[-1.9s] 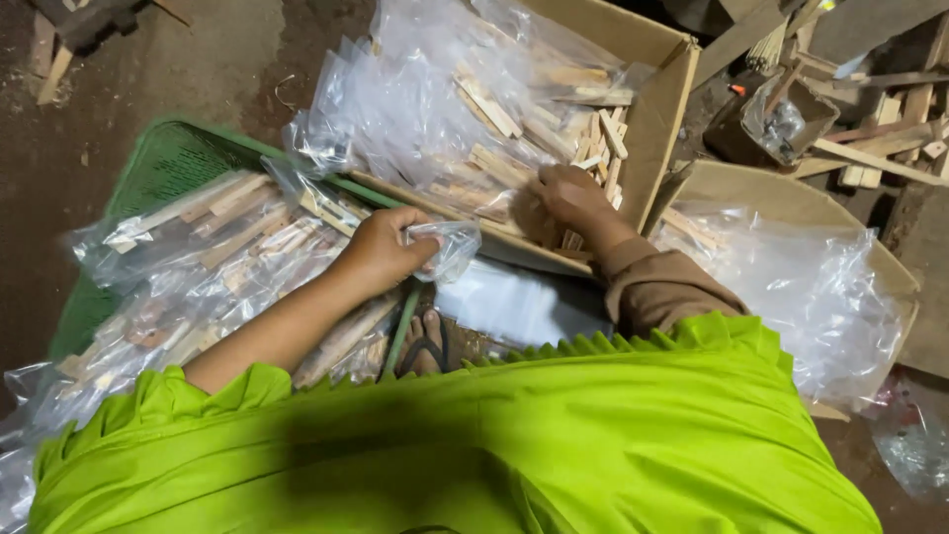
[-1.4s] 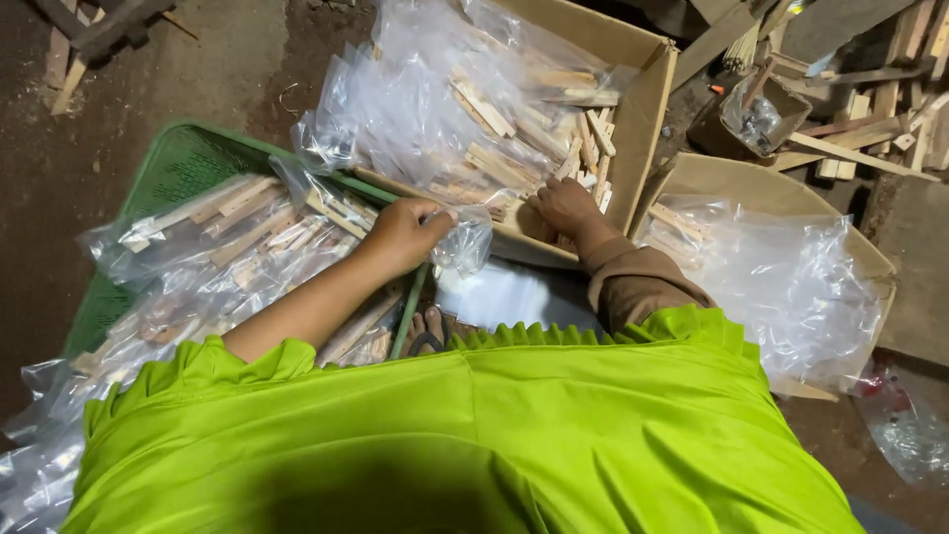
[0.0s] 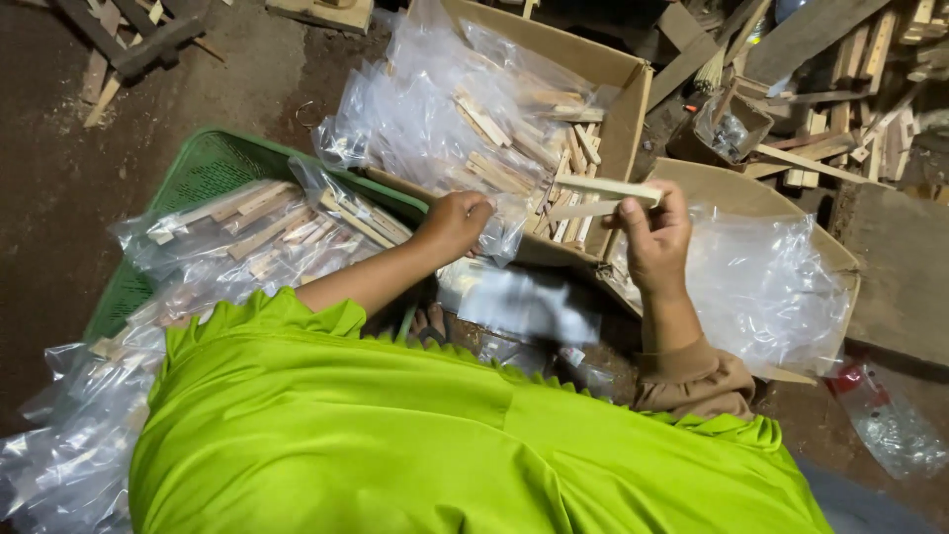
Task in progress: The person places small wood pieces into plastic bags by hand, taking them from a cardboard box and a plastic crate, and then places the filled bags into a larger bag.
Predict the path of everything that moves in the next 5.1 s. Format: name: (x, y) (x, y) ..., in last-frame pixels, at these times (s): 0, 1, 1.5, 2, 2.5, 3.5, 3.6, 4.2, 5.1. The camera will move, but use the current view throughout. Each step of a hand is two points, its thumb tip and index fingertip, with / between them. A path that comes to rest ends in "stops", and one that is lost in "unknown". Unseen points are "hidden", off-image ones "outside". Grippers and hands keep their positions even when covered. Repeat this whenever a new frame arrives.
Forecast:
clear plastic bag: (501, 234) (523, 276) (588, 281) (777, 242) (712, 253) hidden hidden hidden hidden
pair of small wood strips: (596, 197) (573, 272) (560, 315) (688, 239) hidden hidden hidden hidden hidden
clear plastic bag: hidden hidden hidden hidden (489, 291) (484, 285) (473, 299) (495, 290) (518, 308)
left hand: (489, 205)/(495, 212) (538, 238)/(536, 244) (534, 345)/(535, 335) (513, 302)/(516, 297) (440, 356)/(435, 341) (494, 311)/(465, 249) (491, 290)/(476, 278) (458, 260)/(443, 261) (505, 324)/(517, 250)
right hand: (627, 199)/(637, 189) (531, 298)/(533, 252) (634, 232)/(630, 257) (914, 235)/(886, 236) (528, 268)/(539, 268) (496, 300)/(501, 299) (486, 298)/(490, 283) (549, 297)/(556, 294) (534, 286)/(541, 292)

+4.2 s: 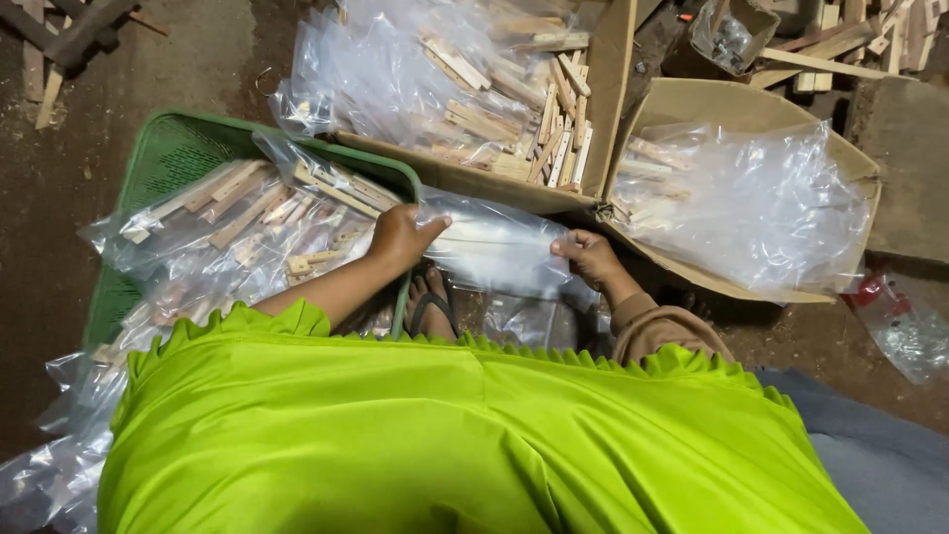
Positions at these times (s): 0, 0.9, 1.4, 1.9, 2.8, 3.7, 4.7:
clear plastic bag: (494, 248) (518, 265) (554, 242) (504, 255) (483, 270) (427, 198) (474, 240)
left hand: (450, 221)/(435, 224) (506, 283)/(509, 203) (481, 257)/(490, 253) (444, 219)/(438, 213) (465, 239)/(452, 242) (414, 186)/(417, 184) (455, 197)/(467, 212)
right hand: (551, 248)/(559, 244) (533, 239)/(541, 245) (648, 180)/(665, 202) (553, 235)/(578, 214) (494, 237)/(501, 238) (547, 108)/(550, 112) (507, 237)/(523, 258)

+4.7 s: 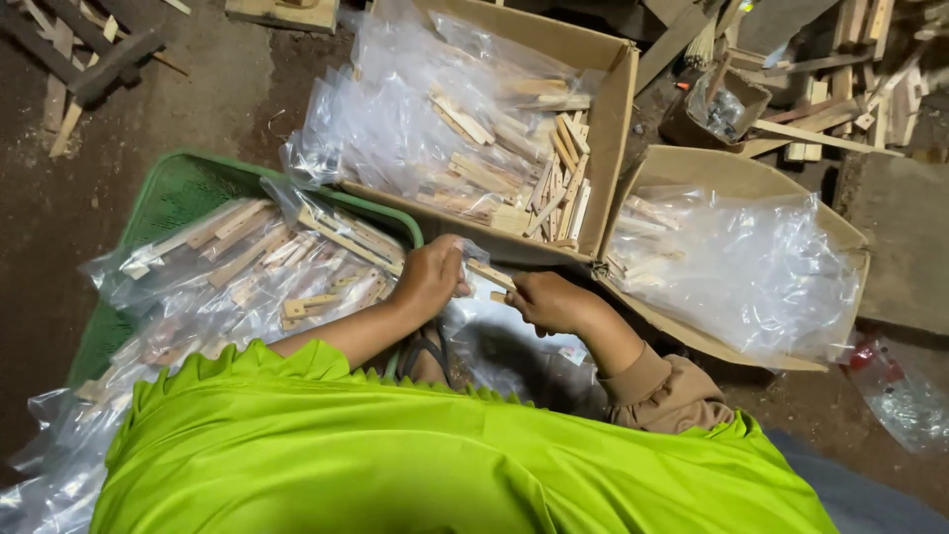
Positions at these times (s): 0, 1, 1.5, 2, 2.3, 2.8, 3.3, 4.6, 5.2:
clear plastic bag: (472, 289) (467, 282) (482, 302) (492, 289) (622, 227) (642, 285) (561, 296) (710, 275) (710, 275)
pair of small wood strips: (497, 282) (523, 258) (501, 286) (540, 269) (564, 257) (552, 345) (489, 311) (648, 261) (648, 261)
left hand: (455, 248)/(466, 262) (460, 238)/(467, 241) (488, 251)/(497, 260) (484, 244)/(494, 257) (505, 311)/(488, 223) (517, 327)/(533, 340) (474, 275)/(489, 286) (464, 310)/(482, 272) (481, 301)/(483, 297)
right hand: (505, 290)/(520, 312) (552, 285)/(540, 271) (490, 295)/(485, 263) (492, 306)/(501, 292) (688, 236)/(667, 241) (801, 201)/(772, 244) (646, 272)/(646, 263) (477, 332)/(488, 298) (501, 302)/(496, 283)

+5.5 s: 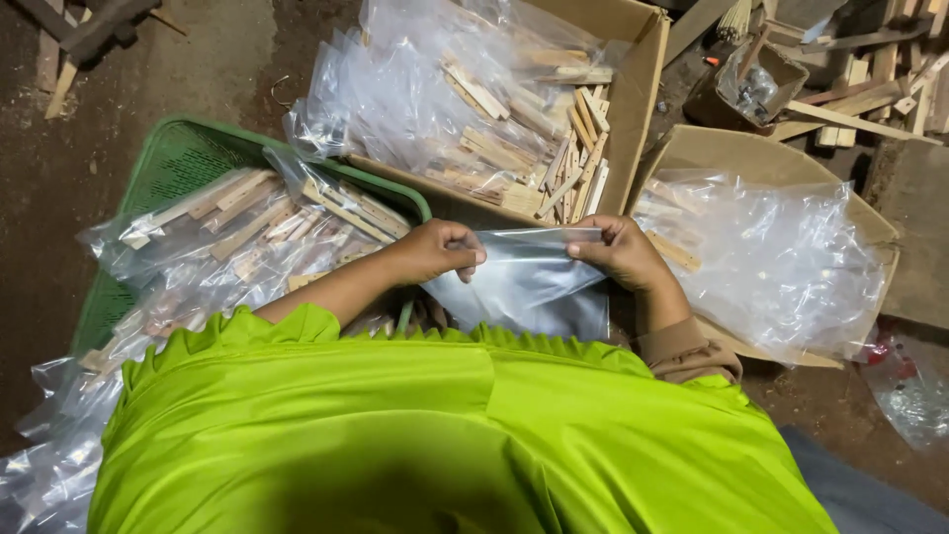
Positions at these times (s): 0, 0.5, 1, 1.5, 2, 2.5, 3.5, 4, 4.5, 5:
clear plastic bag: (519, 271) (535, 262) (542, 228) (503, 290) (481, 264) (466, 210) (458, 216) (485, 214) (515, 194) (602, 234)
pair of small wood strips: hidden hidden hidden hidden hidden hidden hidden (583, 159) (637, 193) (648, 217)
left hand: (479, 262)/(481, 258) (462, 300)/(467, 295) (459, 221)/(449, 233) (514, 261)/(479, 283) (463, 254)/(449, 254) (424, 219)/(440, 211) (425, 217)/(427, 214) (442, 203)/(447, 204) (495, 184)/(493, 192) (612, 241)/(599, 239)
right hand: (565, 252)/(566, 237) (633, 185)/(623, 222) (643, 186)/(637, 216) (471, 282)/(482, 281) (495, 256)/(500, 257) (583, 173)/(575, 174) (541, 193)/(551, 188) (586, 166)/(599, 150) (679, 126)/(665, 170) (724, 150)/(686, 205)

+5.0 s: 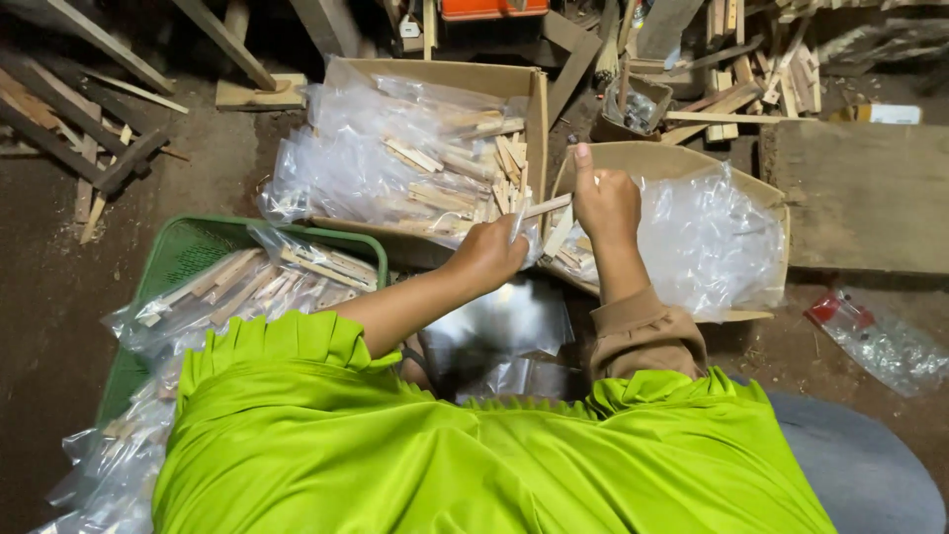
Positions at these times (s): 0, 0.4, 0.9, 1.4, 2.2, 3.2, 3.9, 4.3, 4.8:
clear plastic bag: (522, 237) (562, 226) (574, 239) (564, 237) (643, 212) (654, 230) stops
pair of small wood strips: (555, 217) (581, 219) (586, 223) (585, 232) (583, 246) (589, 253) stops
clear plastic bag: hidden hidden hidden hidden hidden (500, 320) (509, 310) (507, 286) (506, 270)
left hand: (521, 236)/(515, 239) (545, 214)/(547, 207) (560, 218)/(563, 214) (554, 194)/(566, 195) (565, 258)/(567, 242) (527, 301)/(526, 294) (505, 288)/(506, 282) (493, 289)/(492, 285) (418, 260)/(415, 254)
right hand: (580, 149)/(578, 200) (617, 157)/(614, 189) (562, 213)/(593, 218) (576, 215)/(563, 210) (710, 152)/(702, 173) (545, 321)/(548, 318) (534, 249)/(522, 259) (561, 248)/(564, 237) (601, 229)/(600, 228)

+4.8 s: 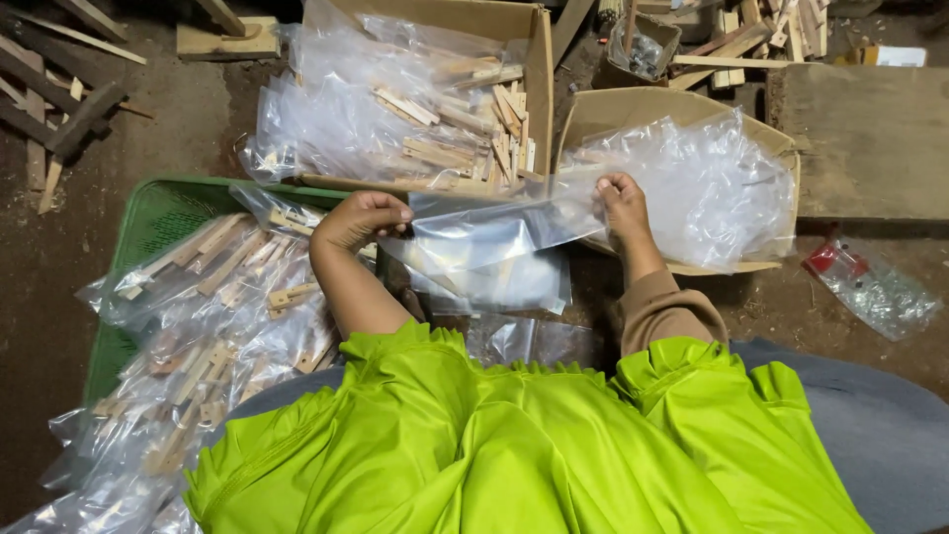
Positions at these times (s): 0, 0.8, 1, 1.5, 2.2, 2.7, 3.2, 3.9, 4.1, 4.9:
clear plastic bag: (504, 227) (508, 240) (495, 261) (496, 270) (514, 265) (510, 262) (514, 264) (436, 204) (417, 187) (431, 179)
pair of small wood strips: hidden hidden hidden hidden hidden hidden hidden hidden (485, 160) (522, 94)
left hand: (412, 218)/(409, 212) (508, 184)/(511, 176) (479, 175)/(480, 157) (504, 202)/(506, 199) (518, 229)/(505, 190) (510, 214)/(514, 205) (541, 219)/(530, 217) (419, 143)/(416, 130) (401, 129)/(400, 120) (432, 123)/(431, 123)
right hand: (601, 181)/(601, 181) (485, 326)/(484, 328) (512, 361)/(503, 371) (491, 286)/(507, 260) (539, 205)/(557, 196) (535, 212)/(536, 220) (513, 233)/(527, 228) (530, 164)/(534, 166) (493, 154)/(492, 149) (538, 105)/(536, 86)

